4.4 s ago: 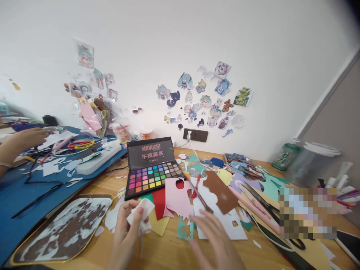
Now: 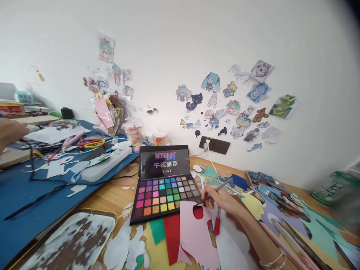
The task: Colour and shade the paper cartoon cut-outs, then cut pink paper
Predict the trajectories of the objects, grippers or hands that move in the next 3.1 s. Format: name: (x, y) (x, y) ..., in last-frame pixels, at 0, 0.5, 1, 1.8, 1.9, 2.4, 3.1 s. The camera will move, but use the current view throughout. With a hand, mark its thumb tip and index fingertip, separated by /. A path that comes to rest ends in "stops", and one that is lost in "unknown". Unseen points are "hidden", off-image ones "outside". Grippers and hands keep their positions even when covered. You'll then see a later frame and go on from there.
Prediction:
makeup brush: (215, 191) (218, 191) (217, 190) (215, 184) (213, 187) (213, 183) (212, 187)
right hand: (205, 183)/(203, 197) (206, 187)/(205, 199) (209, 182)/(207, 193) (211, 176)/(206, 189) stops

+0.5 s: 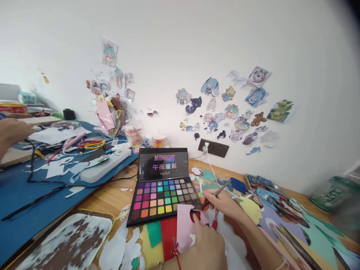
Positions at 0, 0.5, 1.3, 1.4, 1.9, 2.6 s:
makeup brush: (216, 194) (215, 193) (212, 187) (210, 189) (211, 186) (210, 190)
left hand: (220, 257)/(214, 244) (226, 257)/(221, 253) (220, 246)/(218, 245) (221, 245)/(218, 244) (224, 246)/(219, 244) (227, 247)/(219, 241)
right hand: (204, 189)/(203, 202) (207, 185)/(205, 196) (209, 179)/(203, 192) stops

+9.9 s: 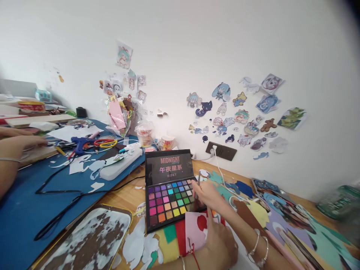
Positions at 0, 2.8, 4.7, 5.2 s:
makeup brush: (198, 187) (183, 189) (173, 171) (177, 171)
right hand: (193, 178)/(193, 196) (185, 181)/(179, 188) (171, 180)/(172, 181) (175, 174)/(174, 175)

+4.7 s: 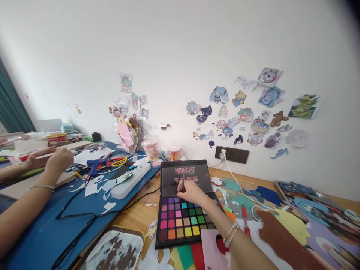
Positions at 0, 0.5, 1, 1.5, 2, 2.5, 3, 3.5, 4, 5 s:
makeup brush: (182, 183) (185, 183) (196, 181) (220, 180) (326, 262) outside outside outside outside hidden
right hand: (181, 193)/(181, 195) (184, 186)/(183, 187) (190, 180)/(188, 185) (214, 177)/(217, 194) (302, 239)/(290, 245) (304, 265)/outside outside outside (332, 266)/outside unknown

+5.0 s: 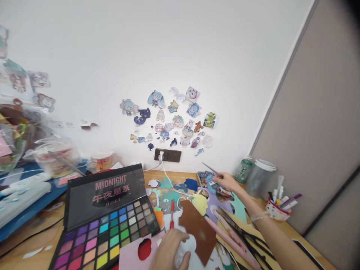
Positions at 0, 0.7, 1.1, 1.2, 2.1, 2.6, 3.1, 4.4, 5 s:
white tissue: (182, 255) outside stops
makeup brush: hidden (204, 228) (201, 223) (198, 225) (185, 263) stops
blue-haired cartoon cut-out: hidden (180, 230) (180, 235) (180, 238) (179, 241) (172, 216) (173, 221) (176, 221) (180, 209)
pink hair straightener: (233, 240) (233, 240) (233, 240) (233, 240) (232, 213) (197, 227) (191, 232) (194, 230) (202, 233)
left hand: (184, 252)/(189, 242) (182, 231)/(186, 243) (178, 226)/(184, 237) (178, 228)/(182, 242) (179, 229)/(182, 247) (171, 205)/(172, 217) (170, 211)/(170, 217) (172, 216)/(169, 226) (182, 216)/(181, 219)

